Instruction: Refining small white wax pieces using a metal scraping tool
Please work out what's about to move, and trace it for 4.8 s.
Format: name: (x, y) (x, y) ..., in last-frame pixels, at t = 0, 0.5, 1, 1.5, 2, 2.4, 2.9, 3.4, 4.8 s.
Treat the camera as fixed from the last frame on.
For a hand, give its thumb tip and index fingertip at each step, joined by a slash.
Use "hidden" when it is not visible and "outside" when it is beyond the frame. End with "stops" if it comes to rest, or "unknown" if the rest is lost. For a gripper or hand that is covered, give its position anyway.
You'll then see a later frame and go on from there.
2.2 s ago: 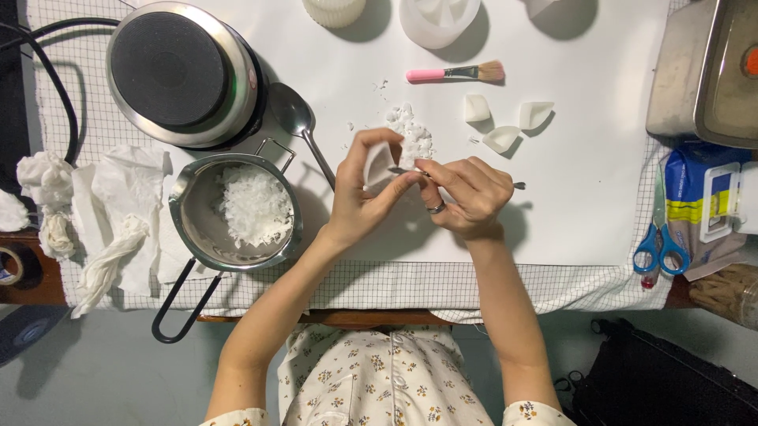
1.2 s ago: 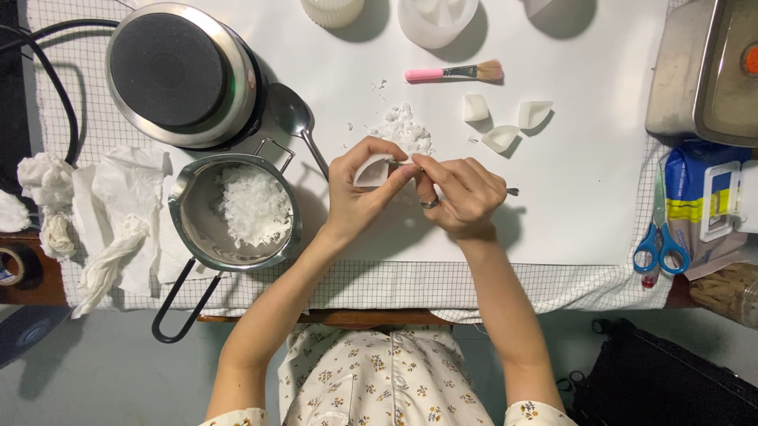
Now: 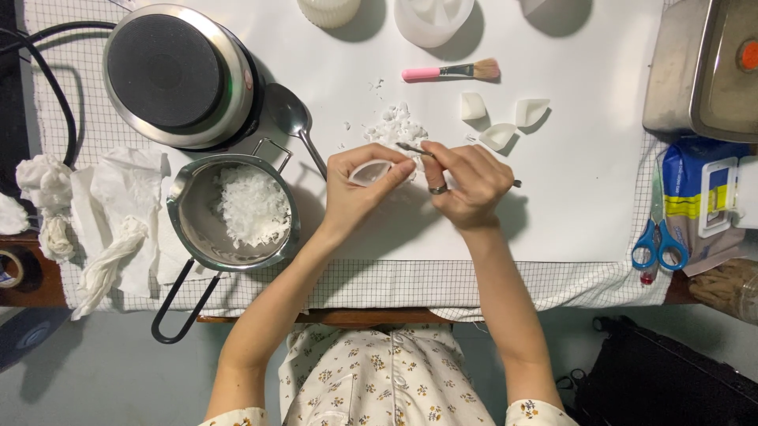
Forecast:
white petal-shaped wax piece: (371, 173) (377, 148) (378, 148) (371, 151) (396, 144) (371, 151) (394, 157) (402, 172) (403, 176)
thin metal scraping tool: (457, 164) (456, 153) (456, 158) (456, 169) (459, 175) (446, 180) (463, 175) stops
left hand: (417, 162)/(413, 160) (401, 147)/(392, 132) (409, 155)/(385, 132) (404, 148)/(393, 134) (413, 161)/(400, 114) (394, 154)/(383, 113) (418, 174)/(410, 132) (427, 183)/(419, 155) (431, 199)/(429, 154)
right hand: (420, 152)/(423, 145) (444, 143)/(423, 125) (441, 143)/(418, 116) (431, 146)/(412, 130) (424, 150)/(431, 169) (410, 162)/(409, 160) (421, 165)/(417, 165) (425, 159)/(422, 169) (422, 169)/(426, 180)

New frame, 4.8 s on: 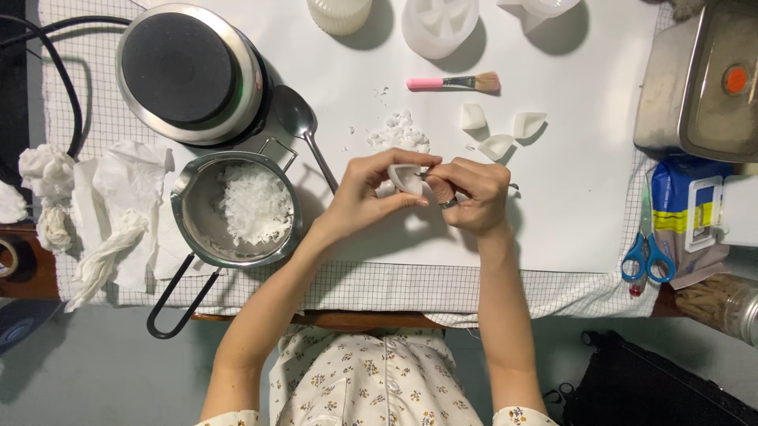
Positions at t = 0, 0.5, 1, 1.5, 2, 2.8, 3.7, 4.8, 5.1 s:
white petal-shaped wax piece: (406, 179) (409, 181) (410, 173) (379, 157) (389, 166) (392, 172) (387, 173) stops
thin metal scraping tool: (467, 180) (471, 178) (472, 176) (431, 186) (432, 186) (441, 183) (439, 184) stops
left hand: (433, 202)/(433, 158) (430, 201)/(434, 160) (434, 196)/(435, 149) (408, 152)/(398, 145) (414, 169)/(407, 156) (413, 172)/(410, 159) (410, 166)/(402, 157) stops
right hand: (425, 173)/(428, 184) (426, 168)/(432, 181) (430, 159)/(429, 171) (403, 177)/(403, 180) (405, 176)/(403, 183) (417, 172)/(413, 184) (413, 181)/(410, 190) (409, 179)/(403, 183) (410, 176)/(403, 183)

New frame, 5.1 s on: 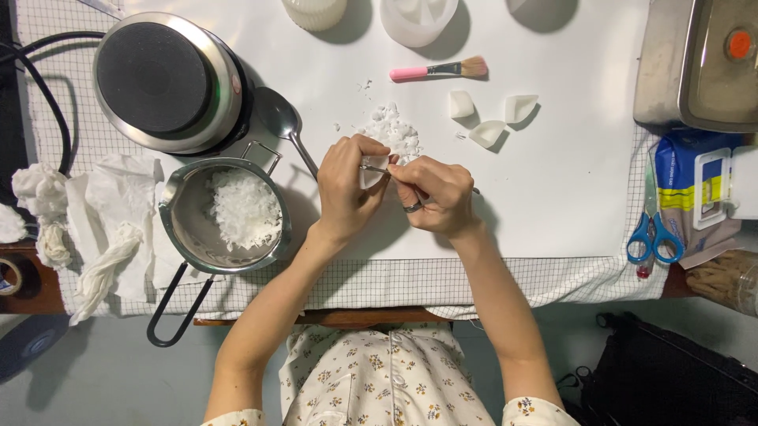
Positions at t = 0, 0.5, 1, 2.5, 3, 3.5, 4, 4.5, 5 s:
white petal-shaped wax piece: (372, 172) (371, 170) (371, 170) (391, 160) (394, 158) (356, 155) (368, 136) (367, 142) (371, 130)
thin metal scraping tool: (420, 179) (421, 179) (421, 178) (437, 167) (442, 164) (444, 168) (432, 174) (440, 172) (441, 168)
left hand: (394, 164)/(385, 154) (389, 163)/(383, 154) (387, 166)/(382, 155) (403, 171)/(393, 138) (405, 167)/(397, 139) (390, 146)/(382, 124) (389, 163)/(374, 97) (400, 165)/(379, 108) (379, 149)/(367, 96)
right hand: (396, 172)/(389, 179) (394, 172)/(390, 180) (394, 170)/(389, 179) (413, 159)/(400, 143) (421, 155)/(402, 142) (420, 154)/(400, 132) (401, 165)/(395, 162) (404, 165)/(396, 166) (413, 157)/(408, 156)

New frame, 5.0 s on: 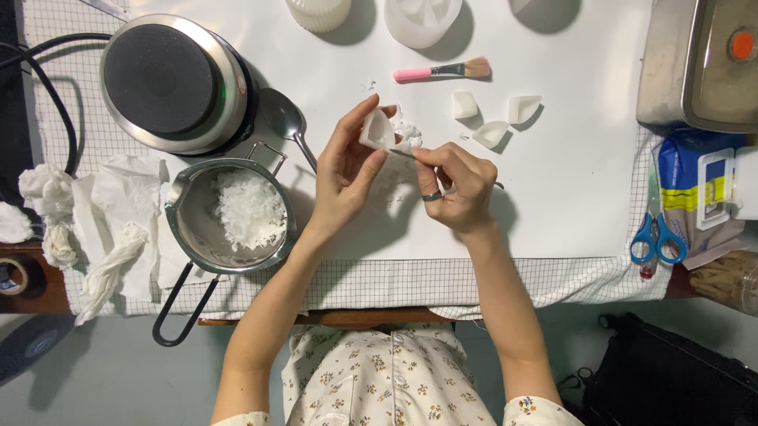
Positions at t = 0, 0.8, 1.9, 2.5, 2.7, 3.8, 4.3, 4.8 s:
white petal-shaped wax piece: (377, 130) (379, 137) (379, 141) (379, 139) (382, 145) (386, 151) (378, 142) (384, 150)
left hand: (385, 149)/(373, 97) (382, 157)/(376, 107) (376, 161)/(374, 116) (376, 157)/(371, 107) (382, 162)/(381, 114) (383, 167)/(387, 124) (374, 157)/(380, 108) (385, 165)/(389, 121)

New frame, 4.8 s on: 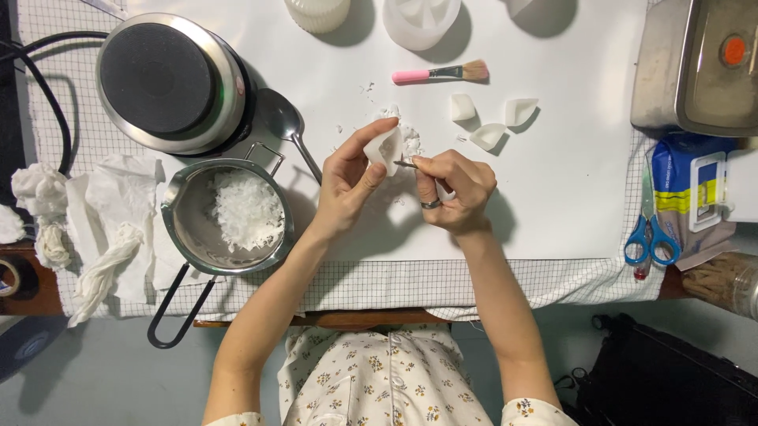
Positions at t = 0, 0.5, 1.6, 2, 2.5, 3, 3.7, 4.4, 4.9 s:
white petal-shaped wax piece: (384, 150) (388, 156) (390, 159) (401, 170) (382, 147) (401, 168) (387, 157) (390, 162) (392, 165)
thin metal scraping tool: (444, 175) (450, 171) (450, 170) (459, 165) (441, 180) (455, 166) stops
left hand: (384, 165)/(388, 121) (386, 169)/(394, 127) (388, 167)/(401, 127) (396, 179)/(413, 143) (382, 164)/(386, 116) (401, 179)/(411, 135) (386, 170)/(394, 123) (389, 170)/(402, 127) (388, 173)/(406, 134)
right hand: (417, 164)/(411, 162) (419, 162)/(417, 158) (421, 161)/(418, 156) (431, 155)/(430, 150) (411, 172)/(408, 168) (427, 157)/(426, 153) stops

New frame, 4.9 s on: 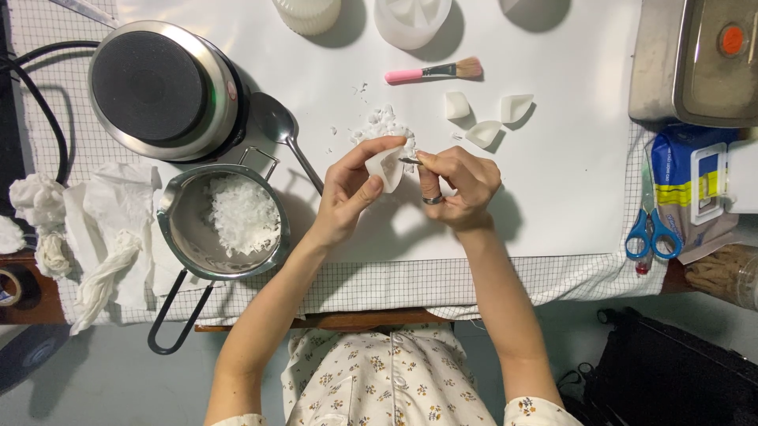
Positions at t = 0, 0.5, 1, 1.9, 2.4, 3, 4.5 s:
white petal-shaped wax piece: (385, 167) (384, 170) (385, 173) (385, 172) (383, 168) (382, 160) (374, 136)
left hand: (381, 175)/(399, 135) (378, 175)/(401, 144) (377, 173)/(403, 143) (378, 172)/(405, 147) (371, 163)/(403, 139) (366, 158)/(399, 134) (372, 149)/(379, 113)
right hand: (417, 160)/(415, 156) (418, 160)/(415, 156) (418, 160)/(417, 156) (415, 156)/(415, 154) (415, 154)/(413, 153) (420, 149)/(415, 145) (402, 158)/(402, 160)

